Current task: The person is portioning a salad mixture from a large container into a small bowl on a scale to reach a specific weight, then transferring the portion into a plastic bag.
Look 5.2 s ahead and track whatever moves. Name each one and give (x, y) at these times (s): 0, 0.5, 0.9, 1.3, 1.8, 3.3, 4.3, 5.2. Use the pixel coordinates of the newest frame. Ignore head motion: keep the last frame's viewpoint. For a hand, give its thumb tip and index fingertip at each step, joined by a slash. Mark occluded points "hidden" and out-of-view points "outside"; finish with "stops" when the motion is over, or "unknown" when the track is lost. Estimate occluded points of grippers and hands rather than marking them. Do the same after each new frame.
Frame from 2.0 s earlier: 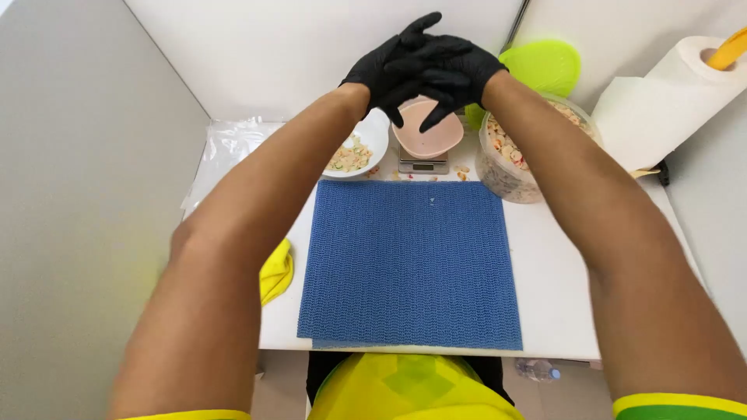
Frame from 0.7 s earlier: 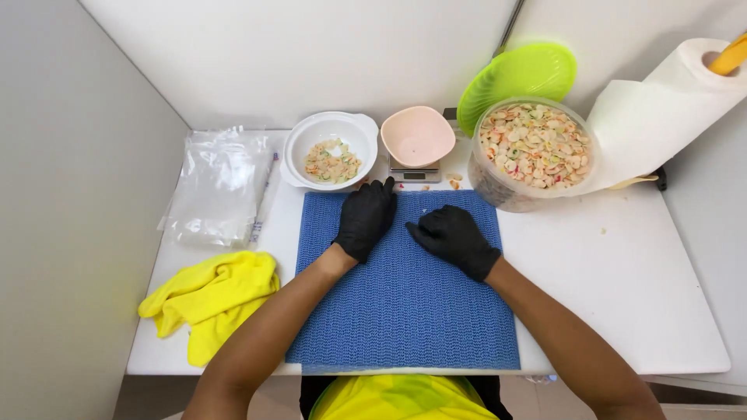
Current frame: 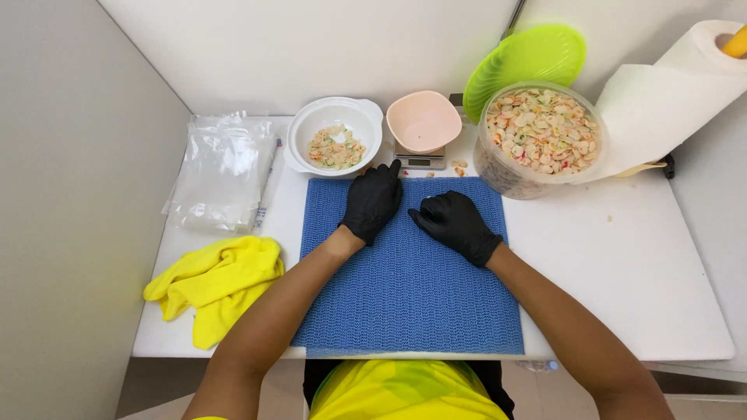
handful of salad mixture: hidden hidden hidden hidden (551, 129) (566, 93) (419, 127) (419, 131)
left hand: (397, 182)/(397, 161) (409, 187)/(396, 168) (411, 189)/(395, 177) (429, 205)/(424, 188) (427, 211)/(414, 204) (429, 211)/(420, 206) (426, 212)/(413, 209) (426, 212)/(413, 209)
right hand: (410, 213)/(429, 223) (411, 213)/(430, 221) (427, 203)/(433, 198) (517, 142)/(542, 96) (517, 146)/(539, 110) (547, 104)/(548, 83) (398, 131)/(411, 116) (494, 150)/(514, 112)

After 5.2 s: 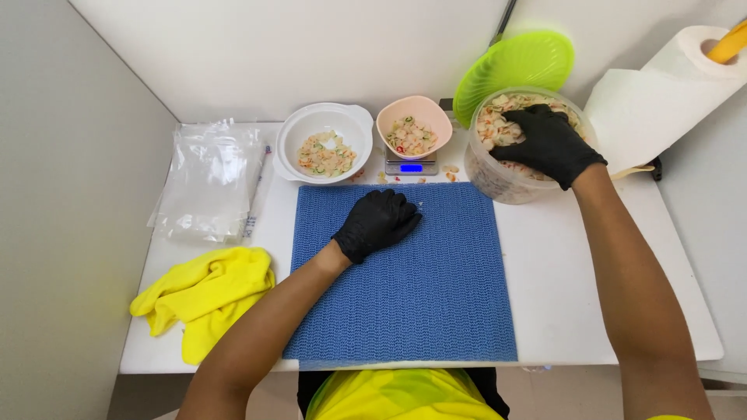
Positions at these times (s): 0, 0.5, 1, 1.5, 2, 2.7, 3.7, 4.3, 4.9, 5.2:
handful of salad mixture: hidden (534, 114) (546, 103) (460, 79) (408, 128) (411, 132) hidden hidden hidden hidden
left hand: (419, 218)/(405, 215) (417, 218)/(406, 213) (422, 217)/(408, 214) (421, 218)/(408, 215) (417, 220)/(407, 215) (421, 216)/(410, 213) (423, 217)/(410, 212) (537, 159)/(552, 112) (531, 167)/(559, 126) (545, 151)/(561, 113)
right hand: (486, 155)/(505, 117) (516, 125)/(525, 105) (536, 113)/(545, 114) (446, 99)/(450, 92) (400, 135)/(404, 115) (439, 89)/(434, 81) (518, 166)/(522, 131) (395, 247)/(405, 249) (382, 240)/(397, 244) (385, 242)/(396, 241)

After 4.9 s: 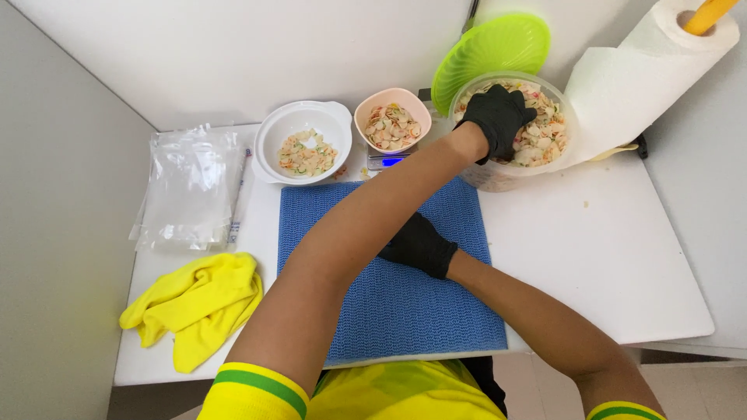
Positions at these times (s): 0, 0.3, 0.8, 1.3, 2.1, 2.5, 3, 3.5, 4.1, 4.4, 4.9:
handful of salad mixture: hidden (528, 117) (533, 95) (407, 95) (399, 98) hidden hidden hidden hidden hidden hidden
left hand: (515, 150)/(539, 106) (528, 133)/(542, 92) (535, 111)/(549, 67) (407, 103)/(409, 94) (406, 103)/(406, 98) (403, 94)/(401, 91) (476, 88)/(472, 85) (432, 85)/(446, 73) (390, 113)/(397, 111) (328, 127)/(340, 104) (406, 131)/(404, 127)

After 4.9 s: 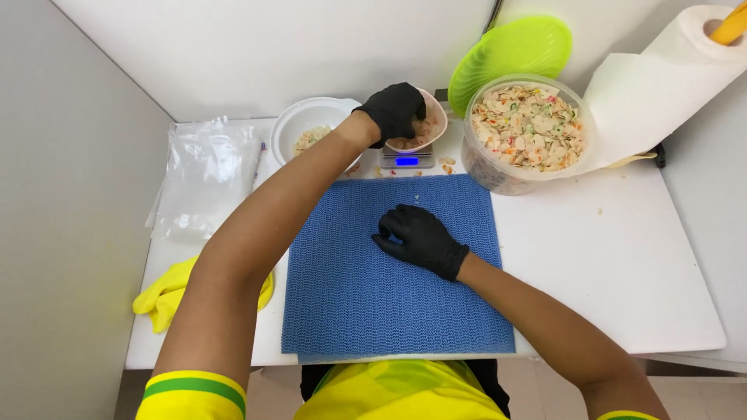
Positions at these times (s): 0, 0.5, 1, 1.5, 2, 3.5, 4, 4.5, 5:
left hand: (419, 131)/(416, 126) (352, 107)/(359, 107) (348, 105)/(354, 90) (418, 130)/(420, 115) (391, 100)/(401, 97) (394, 103)/(398, 89) (336, 152)/(336, 139) (326, 121)/(330, 121) (383, 104)/(390, 101)

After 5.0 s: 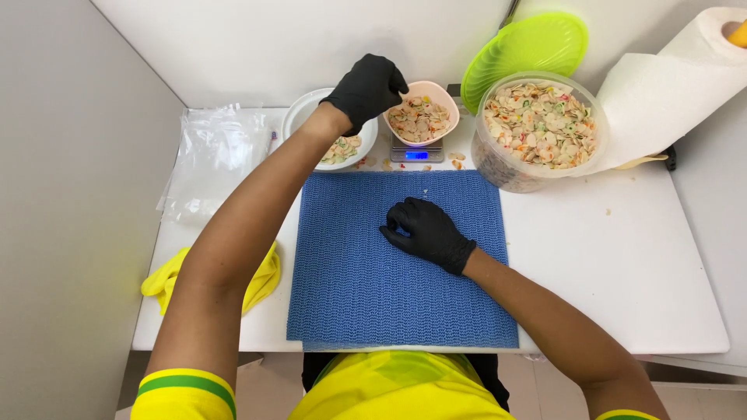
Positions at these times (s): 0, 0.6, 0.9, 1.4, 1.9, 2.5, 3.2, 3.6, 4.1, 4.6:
small pink bowl: (421, 114) (421, 114) (421, 114) (421, 114) (421, 114) (415, 118) (405, 190) (403, 196) stops
left hand: (396, 98)/(403, 95) (354, 109)/(357, 109) (358, 118)/(361, 97) (396, 177)/(397, 150) (407, 182)/(399, 164) (395, 193)/(392, 192) (362, 177)/(361, 159) (374, 179)/(378, 161) (263, 131)/(226, 112) (231, 136)/(216, 133)
right hand: (382, 233)/(391, 227) (381, 232)/(391, 229) (382, 227)/(392, 225) (383, 228)/(392, 225) (412, 184)/(414, 181) (423, 157)/(414, 143) (409, 230)/(393, 218) (408, 234)/(386, 224) (438, 192)/(440, 179) (428, 197)/(429, 184)

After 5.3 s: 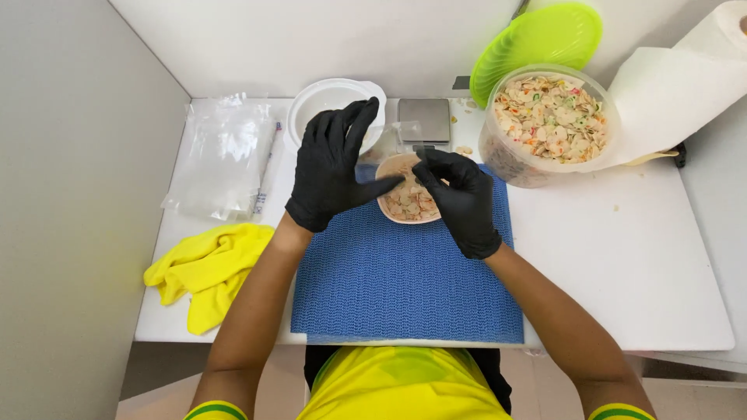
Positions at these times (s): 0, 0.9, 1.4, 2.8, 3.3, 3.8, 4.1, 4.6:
clear plastic bag: (379, 152) (382, 192) (377, 167) (378, 209) (385, 185) stops
left hand: (401, 174)/(377, 102) (402, 237)/(396, 137) (419, 202)/(411, 154) (393, 250)/(403, 163) (392, 212)/(390, 144) (401, 213)/(397, 154) (396, 204)/(392, 149) (400, 217)/(394, 152)
right hand: (415, 170)/(423, 153) (411, 201)/(415, 198) (424, 180)/(426, 182) (390, 236)/(383, 223) (419, 198)/(420, 183) (415, 175)/(416, 173) (422, 167)/(418, 162) (413, 188)/(424, 184)

